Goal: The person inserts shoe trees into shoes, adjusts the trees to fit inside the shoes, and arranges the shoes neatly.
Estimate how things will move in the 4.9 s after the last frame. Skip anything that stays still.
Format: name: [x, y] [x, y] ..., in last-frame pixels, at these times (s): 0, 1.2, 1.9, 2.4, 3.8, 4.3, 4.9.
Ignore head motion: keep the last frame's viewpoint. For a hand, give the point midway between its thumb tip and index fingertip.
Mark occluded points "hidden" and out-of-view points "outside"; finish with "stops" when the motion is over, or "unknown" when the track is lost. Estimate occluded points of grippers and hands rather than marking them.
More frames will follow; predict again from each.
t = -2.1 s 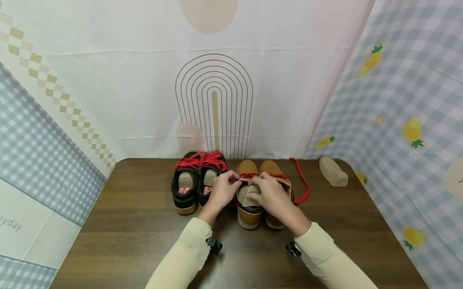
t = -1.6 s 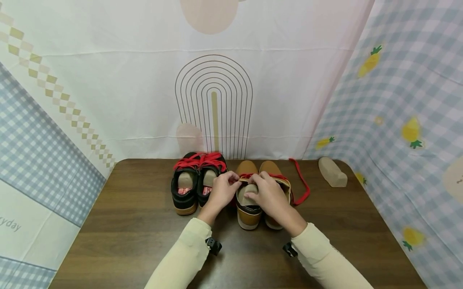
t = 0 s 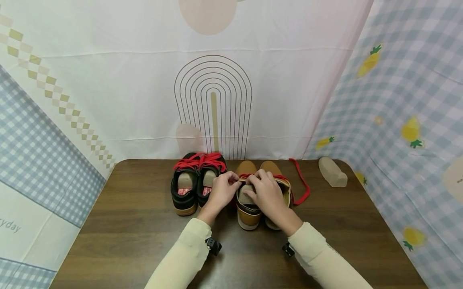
right hand: [247, 188] [248, 185] [247, 186] [246, 185] [248, 181] [251, 181] [275, 178]

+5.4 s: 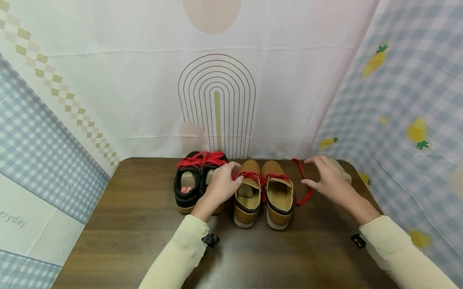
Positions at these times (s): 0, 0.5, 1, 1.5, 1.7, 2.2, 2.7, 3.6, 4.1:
left hand: [244, 172] [259, 170] [272, 171] [279, 172] [279, 174] [274, 179] stops
right hand: [305, 172] [323, 173] [335, 174] stops

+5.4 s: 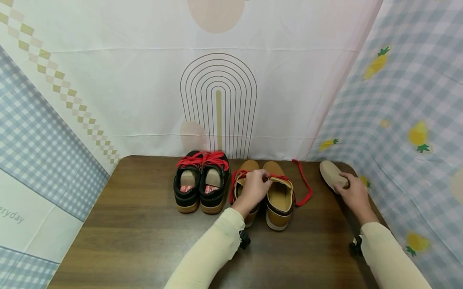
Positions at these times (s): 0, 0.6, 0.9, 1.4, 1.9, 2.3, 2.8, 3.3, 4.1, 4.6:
beige shoe tree: [334, 177] [333, 178] [330, 179] [325, 183] [320, 184] [317, 187] [315, 189] [312, 192] [304, 203] [297, 203]
right hand: [339, 179] [339, 182] [336, 183] [331, 187] [327, 188] [324, 191] [323, 193] [318, 195] [310, 204] [303, 205]

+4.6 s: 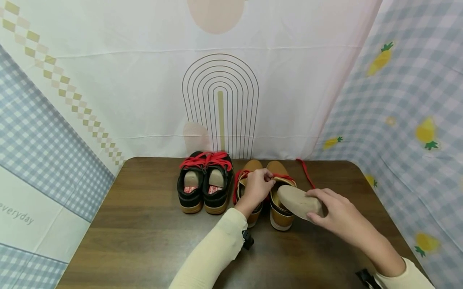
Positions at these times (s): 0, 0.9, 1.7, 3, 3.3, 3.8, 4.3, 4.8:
beige shoe tree: [301, 203] [287, 198] [283, 195] stops
right hand: [307, 204] [292, 200] [283, 196] [283, 191] [283, 191] [281, 191] [283, 189] [283, 185]

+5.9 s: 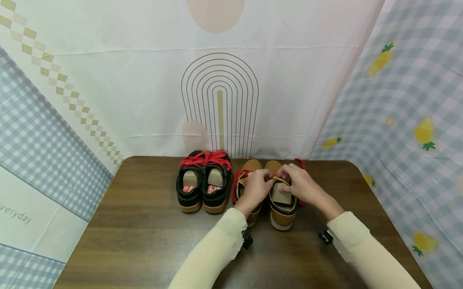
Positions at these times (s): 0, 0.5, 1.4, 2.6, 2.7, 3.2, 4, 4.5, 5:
tan shoe with red laces: [281, 195] [281, 195] [281, 195] [282, 195] [281, 195] [281, 195] [281, 195] [276, 193] [274, 188]
left hand: [275, 179] [275, 179] [276, 179] [274, 179] [270, 178] [253, 185] [242, 189] [242, 186] [241, 181]
right hand: [280, 183] [280, 184] [282, 181] [285, 182] [288, 182] [297, 189] [295, 197] [288, 194] [286, 189]

